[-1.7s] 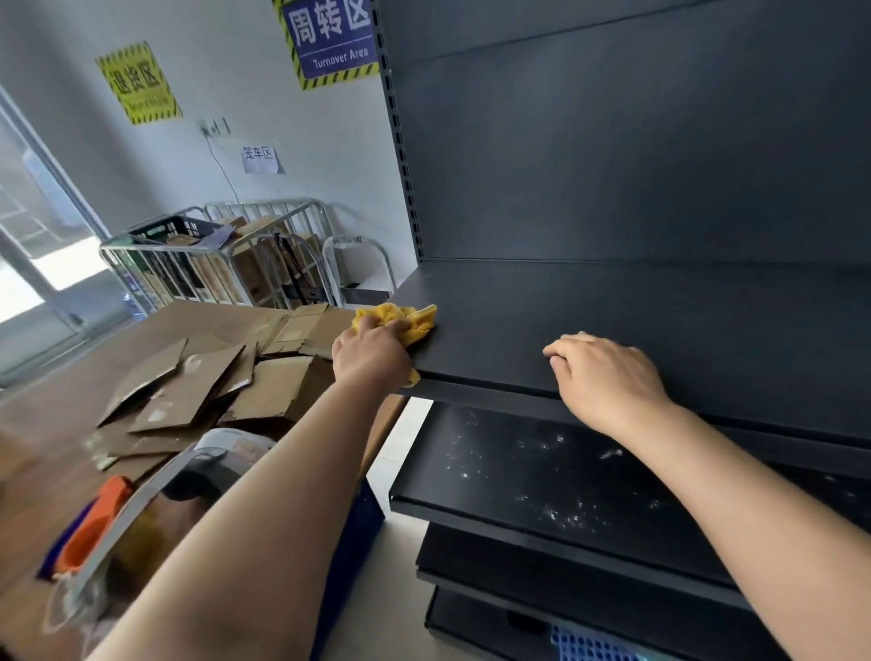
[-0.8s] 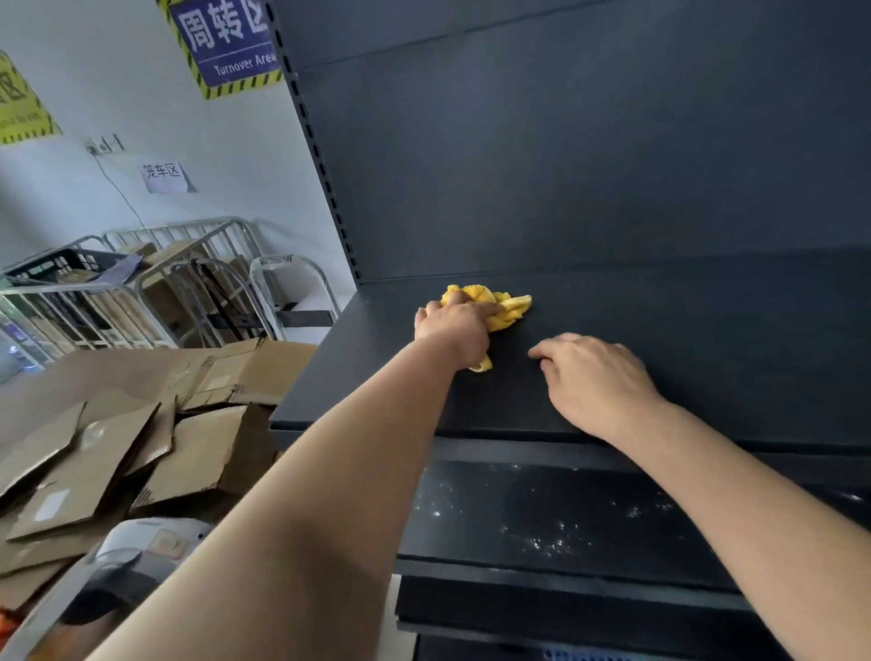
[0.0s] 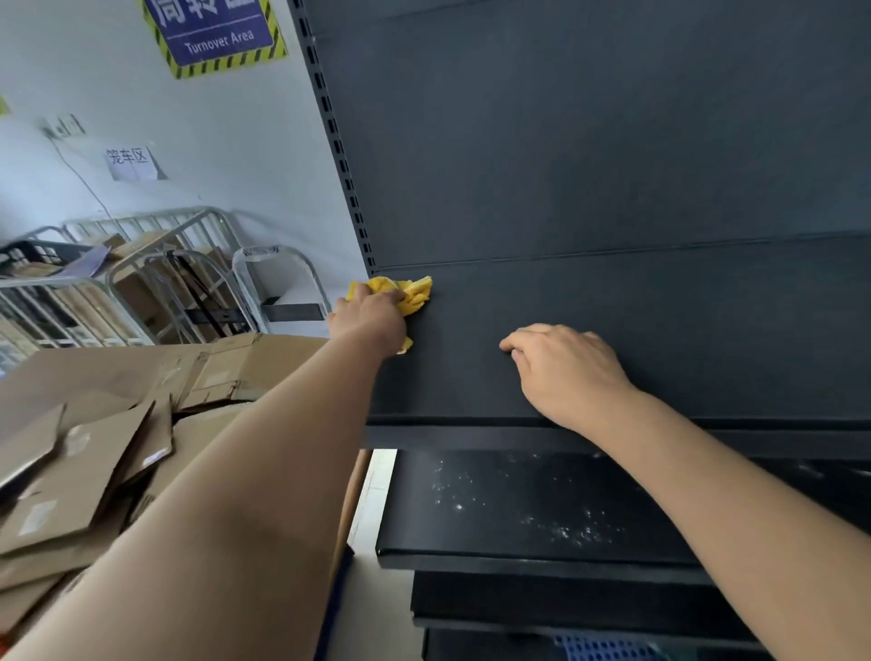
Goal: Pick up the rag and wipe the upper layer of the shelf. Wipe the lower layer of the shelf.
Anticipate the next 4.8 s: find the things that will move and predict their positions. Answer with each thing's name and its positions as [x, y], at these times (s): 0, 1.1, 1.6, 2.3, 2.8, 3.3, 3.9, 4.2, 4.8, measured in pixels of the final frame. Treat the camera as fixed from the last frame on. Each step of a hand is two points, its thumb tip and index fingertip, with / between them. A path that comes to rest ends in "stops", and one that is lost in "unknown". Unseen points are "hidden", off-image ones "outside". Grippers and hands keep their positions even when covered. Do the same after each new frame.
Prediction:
yellow rag: [395, 298] [590, 420] [520, 602] [475, 507] [475, 503] [461, 500] [447, 467] [448, 442] [578, 441]
left hand: [392, 329]/[400, 292] [576, 463]/[608, 406] [512, 618]/[472, 521] [401, 495]/[391, 461] [503, 492]/[435, 491] [478, 514]/[442, 482] [484, 455]/[434, 428] [468, 430]/[444, 405] [598, 439]/[586, 409]
right hand: [524, 346]/[501, 338] [716, 534]/[661, 512] [559, 626]/[562, 555] [559, 519]/[550, 479] [560, 524]/[547, 498] [542, 526]/[533, 497] [520, 472]/[513, 454] [551, 466]/[541, 448] [672, 505]/[653, 485]

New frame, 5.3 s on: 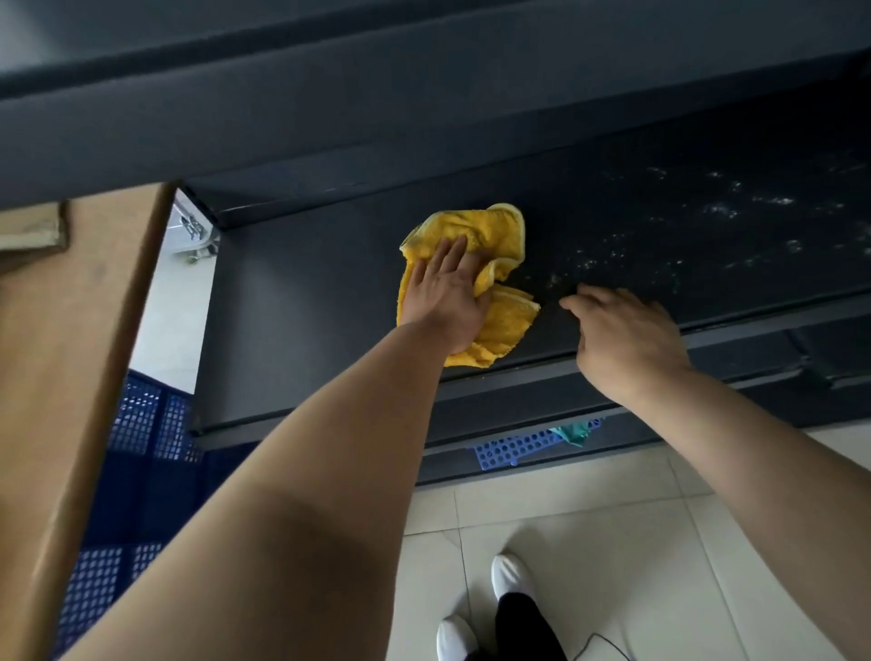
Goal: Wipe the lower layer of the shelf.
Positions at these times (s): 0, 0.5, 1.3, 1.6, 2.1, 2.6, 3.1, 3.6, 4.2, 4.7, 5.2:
yellow rag: [470, 279] [382, 319] [577, 269] [644, 262] [690, 273] [645, 260] [560, 260] [563, 216] [670, 190] [811, 199] [722, 234]
left hand: [492, 280]/[483, 243] [406, 304]/[376, 278] [614, 261]/[574, 232] [670, 262]/[648, 222] [689, 213]/[646, 202] [624, 293]/[647, 229] [594, 258]/[566, 219] [596, 202]/[567, 175] [714, 168]/[685, 139] [863, 192]/[837, 157] [759, 234]/[727, 199]
right hand: [585, 328]/[560, 291] [584, 317]/[563, 292] [766, 314]/[715, 275] [808, 303]/[768, 261] [821, 315]/[777, 272] [760, 313]/[719, 273] [790, 294]/[757, 248] [809, 267]/[777, 237] outside outside outside

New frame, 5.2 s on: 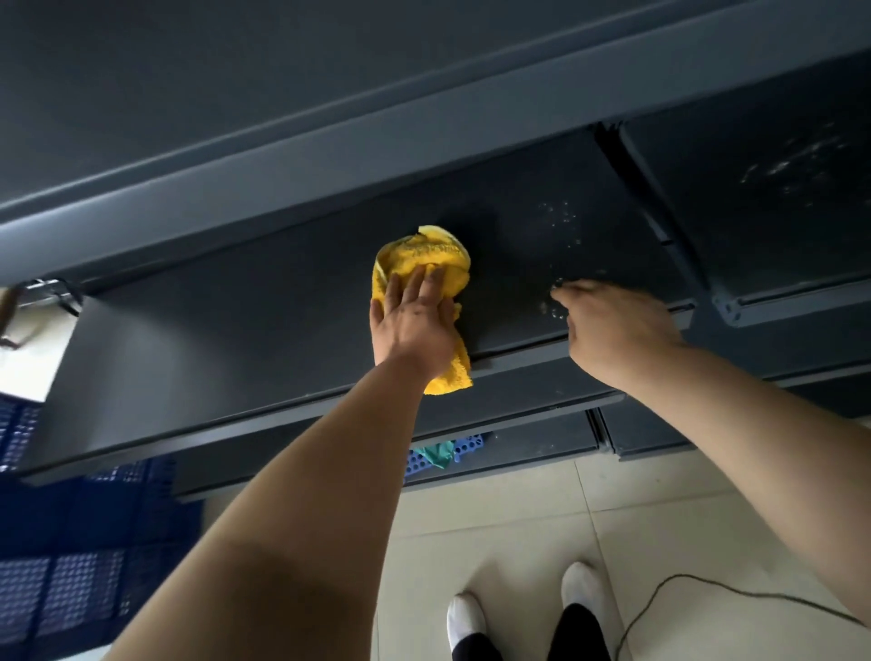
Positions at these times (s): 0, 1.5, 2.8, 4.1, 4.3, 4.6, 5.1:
yellow rag: [422, 293] [571, 212] [621, 280] [502, 294] [578, 278] [735, 252] [805, 216]
left hand: [446, 293]/[434, 260] [595, 200]/[591, 168] [627, 291]/[654, 272] [518, 296]/[515, 261] [588, 272]/[586, 247] [729, 219]/[722, 198] [685, 249]/[677, 217]
right hand: [580, 315]/[553, 285] [694, 264]/[664, 234] [716, 322]/[690, 286] [708, 309]/[684, 264] [791, 303]/[764, 256] outside/[833, 233] [775, 268]/[768, 205]

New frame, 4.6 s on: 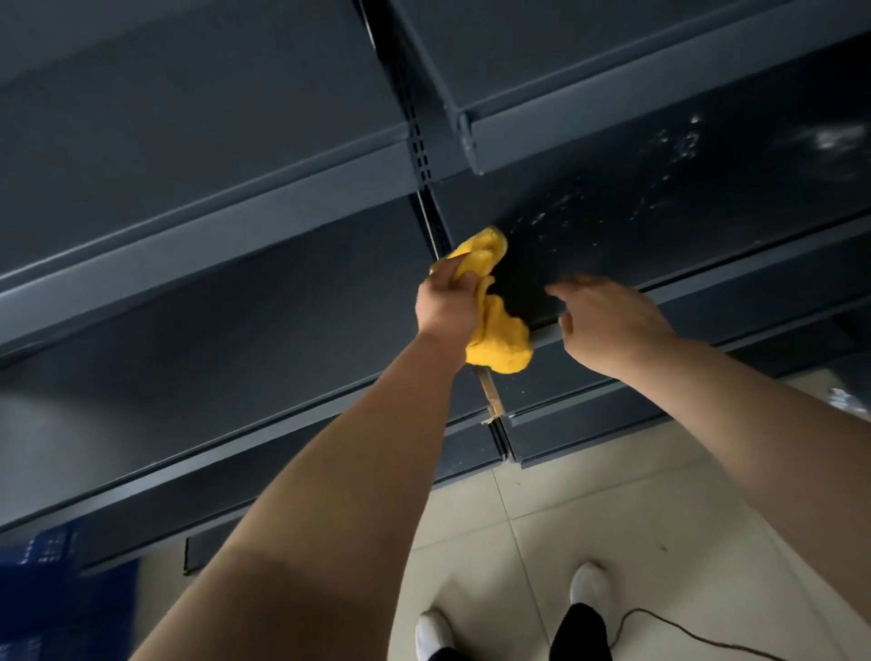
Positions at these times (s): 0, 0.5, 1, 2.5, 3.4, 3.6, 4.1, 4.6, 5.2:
yellow rag: [485, 300] [529, 267] [497, 236] [639, 189] [586, 232] [625, 212] [710, 180] [664, 162] [766, 119]
left hand: [470, 276]/[470, 257] [447, 302]/[449, 271] [433, 263]/[440, 241] [468, 258]/[454, 235] [535, 252]/[531, 227] [564, 242]/[553, 206] [602, 228]/[582, 197] [636, 208]/[614, 182] [682, 211]/[639, 174]
right hand: [570, 312]/[545, 280] [509, 312]/[507, 258] [466, 254]/[465, 221] [607, 202]/[613, 174] [559, 258]/[557, 230] [603, 234]/[600, 209] [688, 202]/[679, 173] [641, 189]/[620, 169] [734, 137]/[733, 116]

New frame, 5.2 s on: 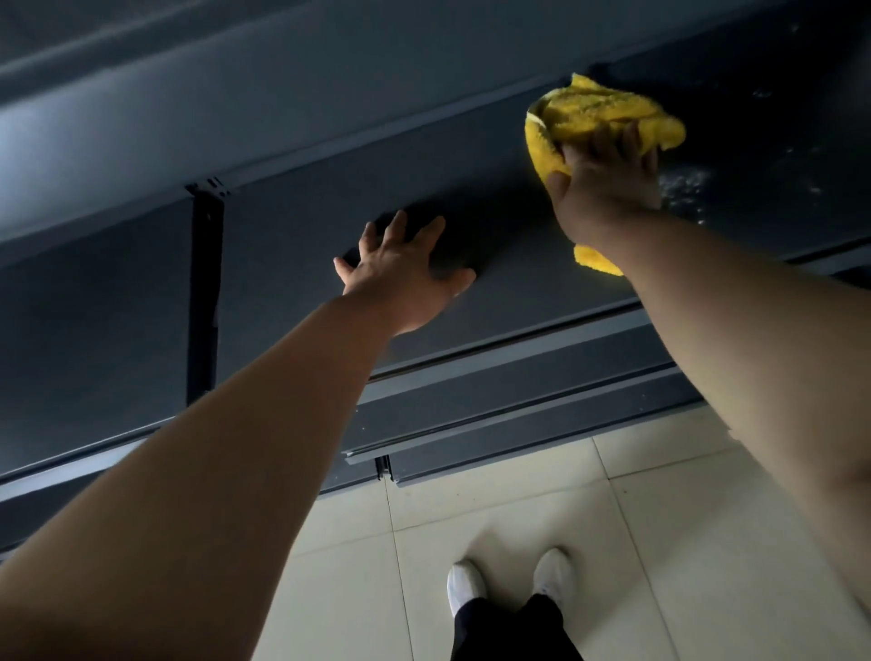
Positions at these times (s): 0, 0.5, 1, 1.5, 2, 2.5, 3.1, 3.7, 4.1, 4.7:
yellow rag: [599, 150] [568, 222] [585, 216] [731, 162] [827, 143] [693, 237] [702, 213] [642, 155] [656, 112] [743, 115]
left hand: [471, 267]/[440, 210] [462, 269]/[429, 219] [478, 267]/[471, 220] [548, 255]/[529, 214] [617, 234]/[597, 191] [534, 243]/[514, 194] [769, 197]/[704, 142] [711, 134]/[637, 108] [727, 96]/[659, 70] [792, 126]/[770, 85]
right hand: [556, 171]/[569, 139] [528, 261]/[531, 224] [554, 248]/[557, 211] [696, 196]/[690, 158] [780, 188]/[791, 160] [682, 189]/[684, 120] [821, 179]/[789, 141] [850, 171]/[810, 131] outside/[850, 125] outside/[841, 157]

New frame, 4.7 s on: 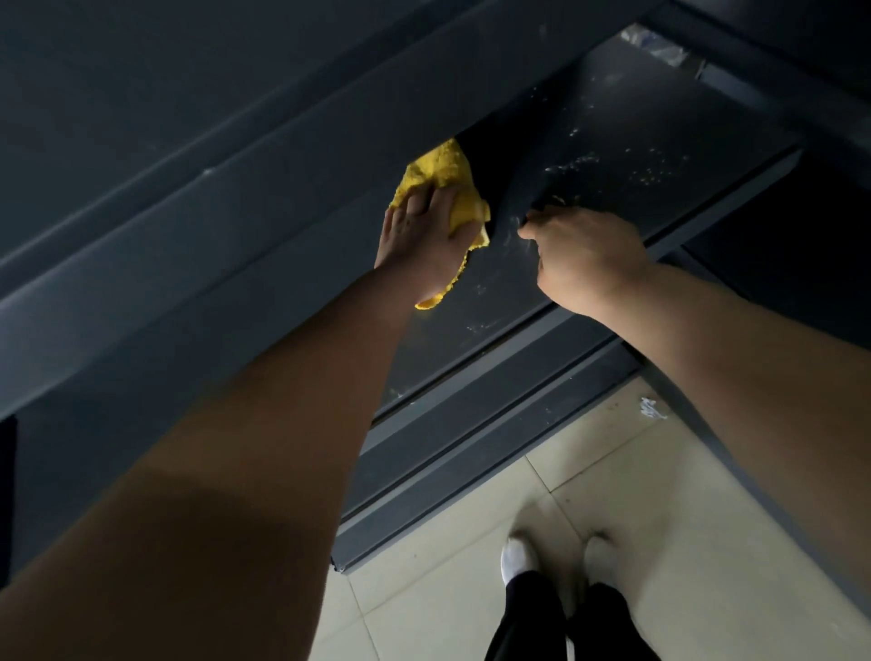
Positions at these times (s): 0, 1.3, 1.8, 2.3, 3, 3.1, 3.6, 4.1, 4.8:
yellow rag: [440, 211] [536, 239] [603, 208] [516, 198] [528, 128] [553, 117] [634, 73] [614, 115] [591, 169]
left hand: [474, 216]/[456, 179] [585, 229]/[539, 202] [655, 202]/[609, 166] [559, 185]/[508, 159] [560, 103]/[512, 84] [583, 92]/[535, 67] [677, 61]/[648, 27] [648, 121]/[631, 83] [638, 168]/[593, 132]
right hand: [558, 245]/[526, 228] [735, 239]/[684, 213] [727, 221]/[706, 197] [674, 194]/[665, 168] [681, 143]/[674, 141] [685, 138]/[674, 140] [763, 138]/[732, 120] [765, 168]/[739, 150] [818, 198]/[796, 187]

